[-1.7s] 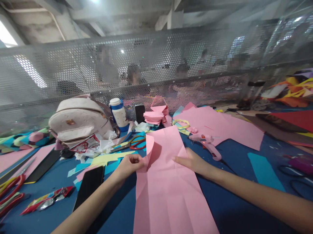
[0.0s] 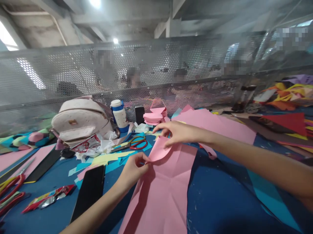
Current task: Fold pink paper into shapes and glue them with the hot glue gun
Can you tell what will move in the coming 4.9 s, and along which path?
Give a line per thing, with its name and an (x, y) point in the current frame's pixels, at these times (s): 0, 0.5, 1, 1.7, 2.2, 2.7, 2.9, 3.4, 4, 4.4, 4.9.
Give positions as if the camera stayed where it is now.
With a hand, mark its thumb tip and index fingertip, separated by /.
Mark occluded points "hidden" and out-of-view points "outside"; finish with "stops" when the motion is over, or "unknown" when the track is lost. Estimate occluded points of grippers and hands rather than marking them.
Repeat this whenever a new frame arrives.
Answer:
creased pink paper sheet: (162, 186) (161, 188) (159, 188) (158, 188) (165, 187) (165, 187) (167, 187) (161, 187) (154, 194) (152, 203) (155, 201)
left hand: (151, 165)/(149, 164) (147, 164)/(151, 165) (146, 166)/(152, 167) (146, 164)/(149, 164) (149, 165)/(149, 168) (148, 166)/(149, 168) (147, 167)/(149, 168) (148, 164)/(146, 167) (146, 165)/(143, 171) (149, 167)/(144, 174) (147, 169)/(149, 174)
right hand: (164, 146)/(154, 134) (161, 145)/(159, 141) (160, 144)/(158, 146) (164, 148)/(164, 147) (157, 142)/(156, 143) (153, 141)/(150, 143) (152, 142)/(148, 144) (153, 143)/(150, 143) (153, 150)/(148, 146) (151, 166)/(149, 167) (153, 170)/(151, 170)

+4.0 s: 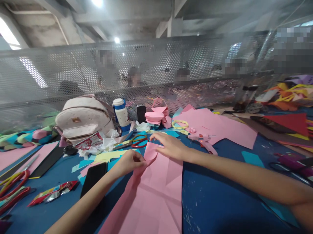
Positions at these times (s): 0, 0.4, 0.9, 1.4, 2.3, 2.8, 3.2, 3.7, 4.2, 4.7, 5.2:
creased pink paper sheet: (156, 190) (154, 199) (157, 197) (156, 193) (153, 195) (153, 194) (153, 194) (152, 193) (152, 194) stops
left hand: (148, 163)/(145, 168) (151, 164)/(145, 171) (148, 166)/(151, 172) (142, 168)/(154, 166) (145, 169)/(153, 169) (146, 170)/(154, 168) (148, 168)/(153, 168) (148, 172)/(153, 167) (147, 169)/(153, 166) (148, 170)/(153, 167) (148, 167)/(153, 168)
right hand: (155, 148)/(150, 144) (153, 164)/(151, 164) (155, 168)/(153, 168) (156, 167)/(153, 167) (155, 168)/(153, 168) (157, 167)/(155, 169) (155, 169)/(153, 171) (155, 173)/(154, 172) (159, 173)/(160, 171) (163, 171)/(159, 170) (162, 176)/(155, 168)

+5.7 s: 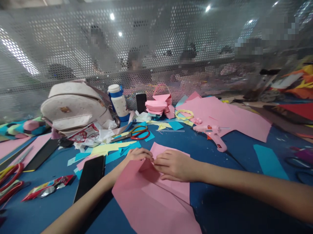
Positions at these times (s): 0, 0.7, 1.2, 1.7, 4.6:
left hand: (148, 161)/(153, 163) (143, 161)/(153, 160) (147, 166)/(155, 162) (146, 160)/(150, 161) (141, 161)/(154, 156)

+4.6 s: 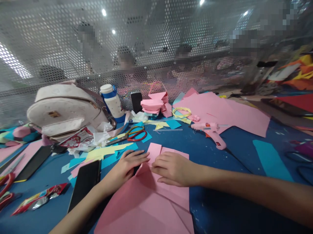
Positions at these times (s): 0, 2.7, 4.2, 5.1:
creased pink paper sheet: (152, 196) (157, 189) (160, 173) (165, 191)
right hand: (157, 182)/(153, 171) (157, 176)/(153, 173) (148, 160)/(146, 148) (150, 158)/(146, 158)

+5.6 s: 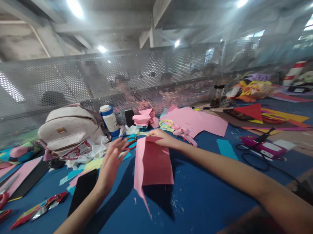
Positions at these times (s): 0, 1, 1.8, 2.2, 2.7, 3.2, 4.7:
creased pink paper sheet: (146, 181) (134, 180) (132, 173) (131, 172) stops
left hand: (118, 148)/(122, 139) (148, 186)/(156, 177) (145, 190)/(153, 176) (144, 186)/(153, 179) (150, 182)/(155, 178) (154, 186)/(155, 178) (151, 184)/(155, 178)

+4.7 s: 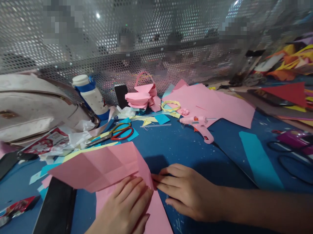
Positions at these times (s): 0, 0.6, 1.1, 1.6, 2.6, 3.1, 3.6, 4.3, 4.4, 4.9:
creased pink paper sheet: (117, 181) (117, 179) (121, 187) (123, 185) (124, 186) (122, 193) (124, 192) (124, 189) stops
left hand: (147, 206)/(153, 191) (146, 205)/(154, 190) (140, 202)/(154, 190) (143, 203)/(154, 191) (144, 204)/(156, 192) (141, 206)/(155, 194) (138, 206)/(152, 196) (134, 205)/(152, 192) stops
right hand: (165, 201)/(152, 186) (166, 197)/(153, 186) outside/(160, 225) (171, 210)/(164, 207) (169, 194)/(159, 192) (169, 189)/(160, 186) (166, 195)/(151, 186) (166, 197)/(153, 189) stops

